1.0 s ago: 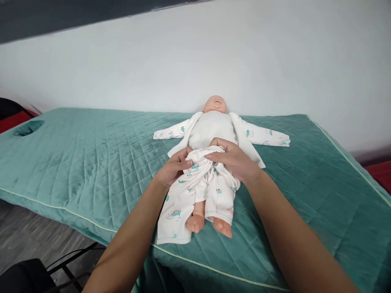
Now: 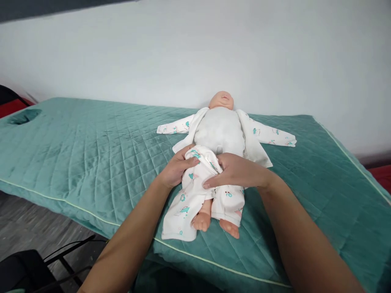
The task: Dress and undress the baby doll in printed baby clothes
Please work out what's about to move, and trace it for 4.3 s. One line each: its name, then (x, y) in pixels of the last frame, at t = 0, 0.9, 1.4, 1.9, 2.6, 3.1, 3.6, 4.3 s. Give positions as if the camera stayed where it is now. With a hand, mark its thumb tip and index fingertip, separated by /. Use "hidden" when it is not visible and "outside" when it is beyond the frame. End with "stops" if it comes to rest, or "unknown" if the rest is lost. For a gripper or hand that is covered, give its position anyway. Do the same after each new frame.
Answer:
white printed baby pants: (202, 189) (206, 187) (214, 184) (215, 197) (214, 211) (212, 210) (215, 207) (209, 206)
left hand: (201, 159)/(200, 154) (202, 168)/(199, 160) (205, 175)/(206, 165) (204, 195)/(205, 193) (198, 230)/(193, 227) (193, 218)/(191, 220) (195, 208)/(191, 212) (185, 184)/(184, 181)
right hand: (204, 183)/(202, 173) (204, 177)/(200, 169) (210, 163)/(213, 161) (209, 173)/(204, 169) (212, 182)/(212, 179) (211, 186)/(212, 183) (210, 185)/(211, 181) (213, 197)/(210, 181)

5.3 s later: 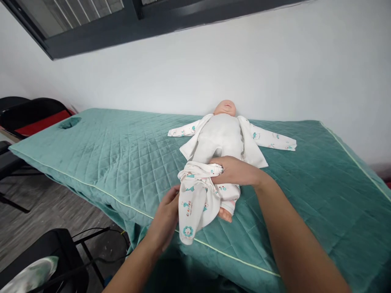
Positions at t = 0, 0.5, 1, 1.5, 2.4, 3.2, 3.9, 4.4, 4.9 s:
white printed baby pants: (205, 197) (205, 195) (207, 186) (207, 190) (212, 178) (213, 184) stops
white baby shirt with printed sleeves: (225, 138) (225, 138) (225, 138) (225, 138) (225, 138) (221, 137) (220, 140) (215, 131) (215, 131)
left hand: (193, 191)/(192, 186) (198, 188)/(196, 182) (195, 160)/(195, 158) (192, 175)/(190, 182) (189, 149)/(189, 151) (195, 126)/(195, 133) (190, 130)/(188, 131) (198, 129)/(198, 129) (207, 150)/(210, 150)
right hand: (207, 181)/(210, 177) (210, 176)/(211, 172) (215, 161)/(216, 159) (208, 176)/(210, 172) (212, 159)/(215, 158) (275, 130)/(274, 135) (264, 139)/(269, 142) (237, 139)/(236, 139) (245, 152)/(242, 150)

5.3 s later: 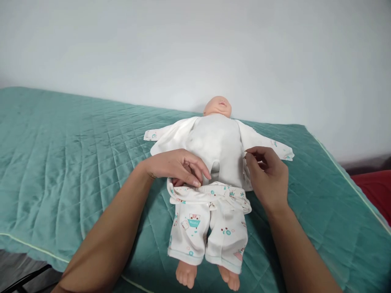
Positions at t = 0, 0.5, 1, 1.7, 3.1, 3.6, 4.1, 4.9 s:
white printed baby pants: (210, 220) (208, 223) (208, 210) (211, 195) (212, 197) stops
left hand: (200, 186)/(209, 179) (193, 206)/(191, 198) (203, 163)/(194, 164) (193, 133)/(186, 139) (191, 150)/(192, 147) (194, 150)/(192, 148) (190, 152)/(191, 149) (193, 158)/(198, 150)
right hand: (246, 156)/(244, 154) (222, 182)/(230, 195) (226, 186)/(229, 188) (246, 154)/(249, 144) (239, 155)/(242, 159) (239, 152)/(243, 159) (236, 153)/(241, 154) (236, 163)/(232, 154)

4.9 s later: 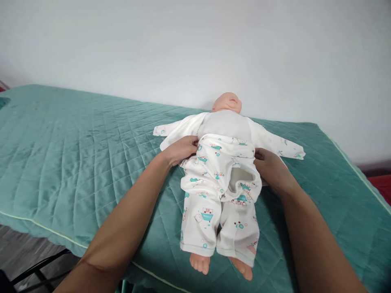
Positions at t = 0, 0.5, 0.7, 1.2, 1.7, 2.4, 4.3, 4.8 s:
white printed baby pants: (221, 195) (221, 193) (220, 195) (222, 193) (221, 193) (221, 194) (225, 195) (227, 201)
left hand: (202, 154)/(207, 147) (198, 147)/(203, 143) (197, 145)/(201, 142) (197, 139)/(201, 143) (204, 134)/(209, 142) (199, 155)/(209, 144) unknown
right hand: (245, 161)/(241, 152) (247, 156)/(241, 150) (249, 154)/(243, 149) (251, 153)/(248, 150) (249, 149)/(249, 152) (242, 160)/(246, 152) (251, 153)/(245, 146) (249, 153)/(246, 147)

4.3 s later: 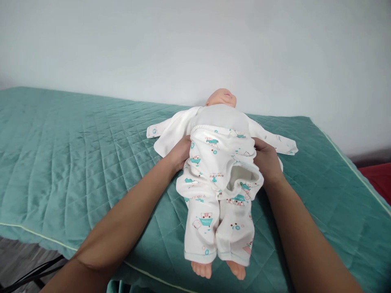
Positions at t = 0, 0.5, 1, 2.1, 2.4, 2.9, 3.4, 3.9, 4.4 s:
white printed baby pants: (220, 191) (221, 196) (222, 198) (215, 196) (214, 199) (214, 196) (216, 188) (214, 183) (217, 185)
right hand: (244, 148)/(238, 141) (242, 148)/(239, 142) (242, 145)/(241, 146) (246, 148)/(239, 144) (244, 143)/(245, 142) (234, 142)/(240, 148) (234, 121)/(239, 131) (240, 144)/(244, 141) (238, 148)/(239, 149)

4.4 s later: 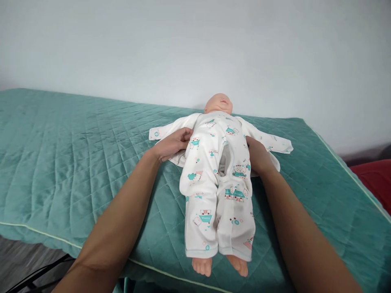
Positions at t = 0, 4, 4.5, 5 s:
right hand: (237, 148)/(238, 149) (234, 136)/(231, 140) (235, 136)/(231, 140) (240, 137)/(242, 138)

